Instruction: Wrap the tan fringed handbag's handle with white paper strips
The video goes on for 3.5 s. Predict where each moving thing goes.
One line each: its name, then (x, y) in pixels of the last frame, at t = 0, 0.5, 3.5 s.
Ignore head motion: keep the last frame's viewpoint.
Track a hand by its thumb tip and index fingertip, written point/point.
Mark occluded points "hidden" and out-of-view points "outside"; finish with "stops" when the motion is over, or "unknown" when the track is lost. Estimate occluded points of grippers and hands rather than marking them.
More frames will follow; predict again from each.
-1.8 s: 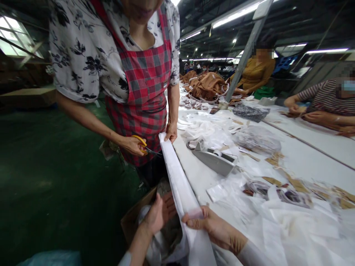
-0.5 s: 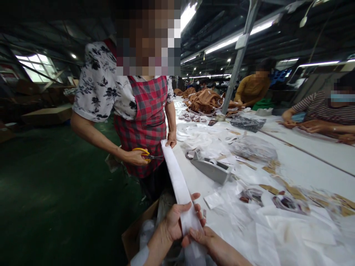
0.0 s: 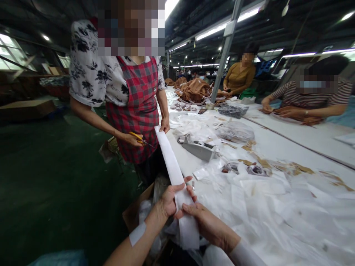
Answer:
bundle of white paper strips: (177, 185) (179, 197) (173, 199)
left hand: (184, 184)/(190, 178) (185, 186)/(189, 182) (180, 189)/(187, 190)
right hand: (183, 204)/(177, 213) (185, 252)/(190, 220) (171, 207)/(172, 206)

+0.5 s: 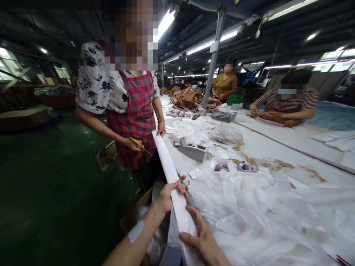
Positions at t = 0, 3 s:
left hand: (181, 181)/(184, 177) (176, 184)/(182, 185)
right hand: (181, 234)/(186, 210) (168, 199)/(169, 200)

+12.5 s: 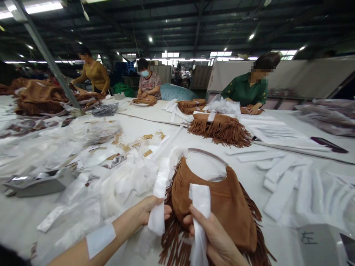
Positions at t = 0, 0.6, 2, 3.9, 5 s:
bundle of white paper strips: (200, 218) (167, 214) outside outside outside
right hand: (191, 204)/(187, 214) (154, 203)/(151, 202) outside/(18, 244) unknown

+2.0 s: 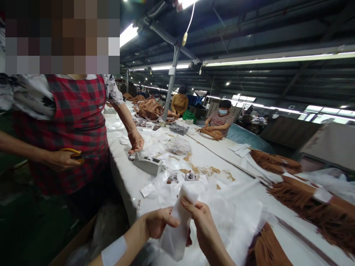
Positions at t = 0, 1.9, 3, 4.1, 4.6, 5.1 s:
bundle of white paper strips: (180, 222) (137, 182) (124, 168) stops
left hand: (179, 224)/(189, 225) (137, 181)/(141, 187) (127, 176)/(129, 174) (123, 171)/(127, 174) stops

